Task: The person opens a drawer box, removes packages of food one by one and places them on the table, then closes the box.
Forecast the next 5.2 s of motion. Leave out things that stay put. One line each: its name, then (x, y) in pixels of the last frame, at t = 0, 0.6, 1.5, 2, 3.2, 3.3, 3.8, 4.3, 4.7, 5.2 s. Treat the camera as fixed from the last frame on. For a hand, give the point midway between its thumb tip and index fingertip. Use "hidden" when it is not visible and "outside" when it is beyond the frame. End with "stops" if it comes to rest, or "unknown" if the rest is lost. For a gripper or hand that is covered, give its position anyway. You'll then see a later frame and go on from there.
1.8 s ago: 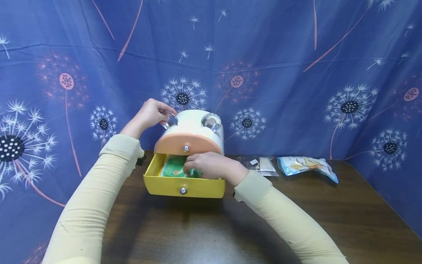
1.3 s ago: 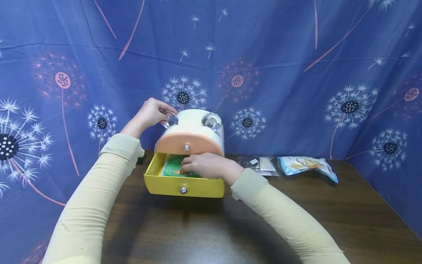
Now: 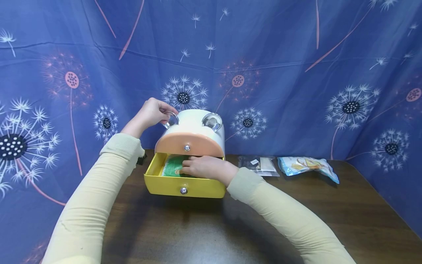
green food pouch: (181, 167) (181, 167) (181, 166) (181, 166) (182, 171) (183, 171) (182, 169) (181, 162) (182, 159) (182, 155)
right hand: (188, 173) (188, 173) (189, 173) (186, 169) (190, 168) (189, 167) (190, 164) (189, 157) (192, 153) (194, 147)

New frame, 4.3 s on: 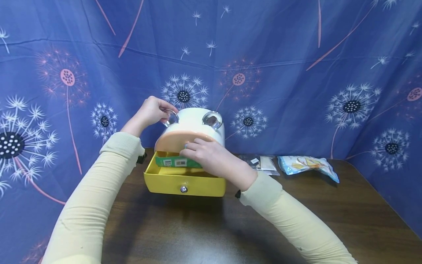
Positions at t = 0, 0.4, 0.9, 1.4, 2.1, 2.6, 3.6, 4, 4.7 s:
green food pouch: (182, 162) (182, 159) (183, 156) (188, 152) (212, 146) (230, 143) (253, 152) (257, 162) (260, 175)
right hand: (190, 157) (193, 153) (195, 148) (202, 144) (230, 138) (250, 136) (274, 146) (275, 157) (275, 173)

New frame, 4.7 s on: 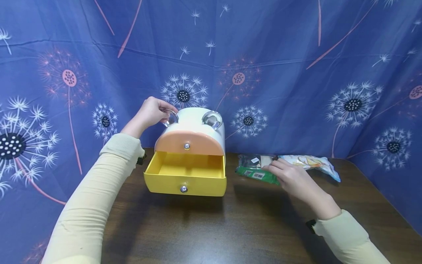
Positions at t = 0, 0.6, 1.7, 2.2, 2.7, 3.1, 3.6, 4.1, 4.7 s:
green food pouch: (259, 175) (258, 181) (258, 188) (259, 189) stops
right hand: (275, 172) (269, 178) (270, 194) (268, 199) (267, 204) (267, 206) (263, 206) (256, 203) (246, 195)

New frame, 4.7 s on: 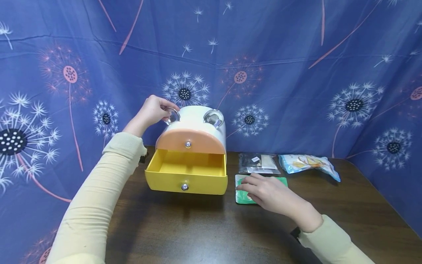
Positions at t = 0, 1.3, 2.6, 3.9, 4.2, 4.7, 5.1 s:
right hand: (247, 194) (211, 187) (184, 192) (185, 189) (186, 188) (186, 184) (186, 181)

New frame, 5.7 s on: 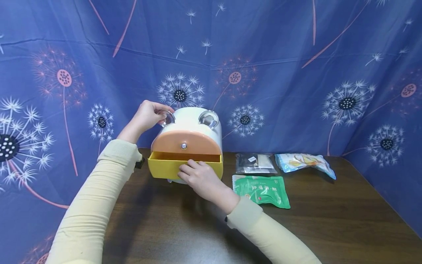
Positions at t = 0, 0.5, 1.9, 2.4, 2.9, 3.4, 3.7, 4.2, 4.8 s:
pale green drawer: (178, 181) (178, 181) (178, 181) (178, 181) (178, 181) (178, 181) (178, 181) (178, 181) (186, 176)
right hand: (183, 175) (184, 171) (186, 166) (186, 165) (186, 169) (185, 180) (186, 182) stops

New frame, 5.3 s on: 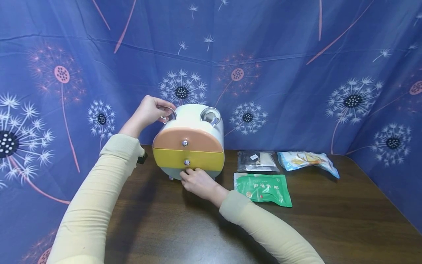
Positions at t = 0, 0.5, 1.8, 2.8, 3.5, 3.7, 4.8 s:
pale green drawer: (187, 175) (187, 176) (187, 181) (185, 189) (184, 192) stops
right hand: (189, 181) (189, 180) (186, 190) (185, 208) (182, 215) (181, 215) (192, 189)

